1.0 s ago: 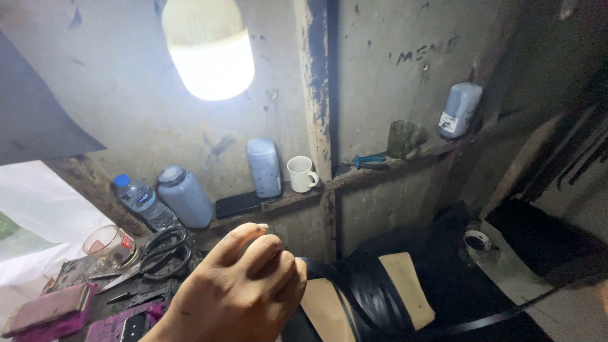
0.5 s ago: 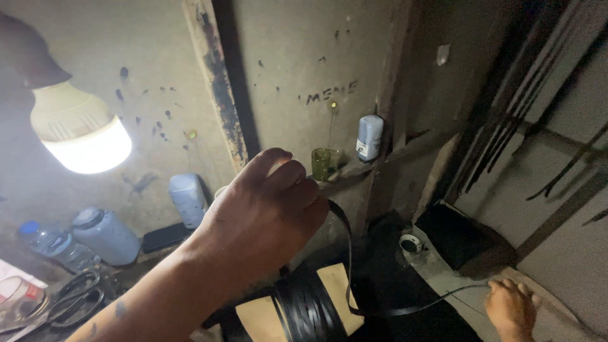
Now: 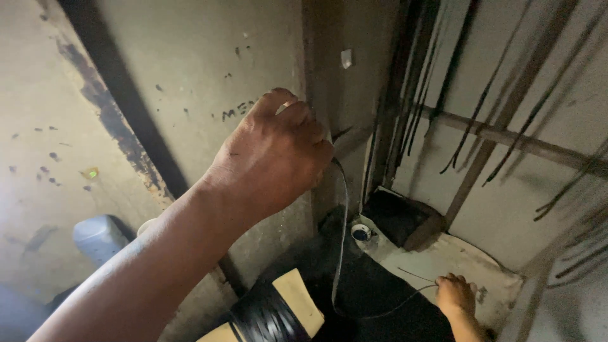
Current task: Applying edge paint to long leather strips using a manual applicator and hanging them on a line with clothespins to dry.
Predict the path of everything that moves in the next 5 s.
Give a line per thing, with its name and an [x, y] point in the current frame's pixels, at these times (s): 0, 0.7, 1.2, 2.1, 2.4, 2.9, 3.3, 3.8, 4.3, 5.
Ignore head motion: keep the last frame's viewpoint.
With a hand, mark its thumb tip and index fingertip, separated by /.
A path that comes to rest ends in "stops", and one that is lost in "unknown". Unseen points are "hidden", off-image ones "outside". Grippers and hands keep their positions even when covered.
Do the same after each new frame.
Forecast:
long black leather strip: [342, 313] [448, 284] [484, 219] [559, 154] [598, 132] outside outside outside outside outside
left hand: [311, 146]/[310, 155] [437, 128]/[444, 138] [520, 120]/[522, 120] [549, 73]/[545, 69] [578, 54]/[590, 47] outside outside outside outside outside
right hand: [440, 289]/[437, 288] [515, 217]/[518, 211] [525, 149]/[537, 143] outside outside outside outside outside outside outside

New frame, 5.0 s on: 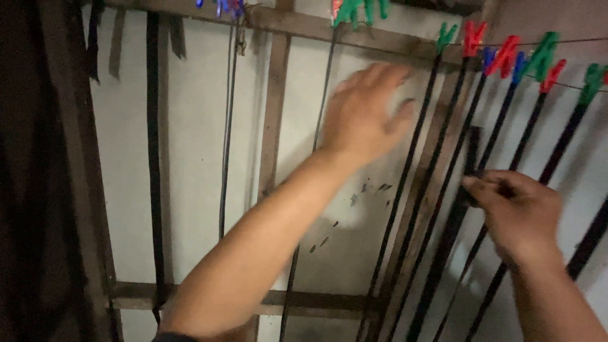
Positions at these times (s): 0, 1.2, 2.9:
long black leather strip: [447, 242] [376, 195] [346, 186]
left hand: [409, 102]/[406, 70] [328, 16]/[339, 5] unknown
right hand: [469, 181]/[474, 183] [406, 88]/[408, 95] [365, 75]/[366, 62]

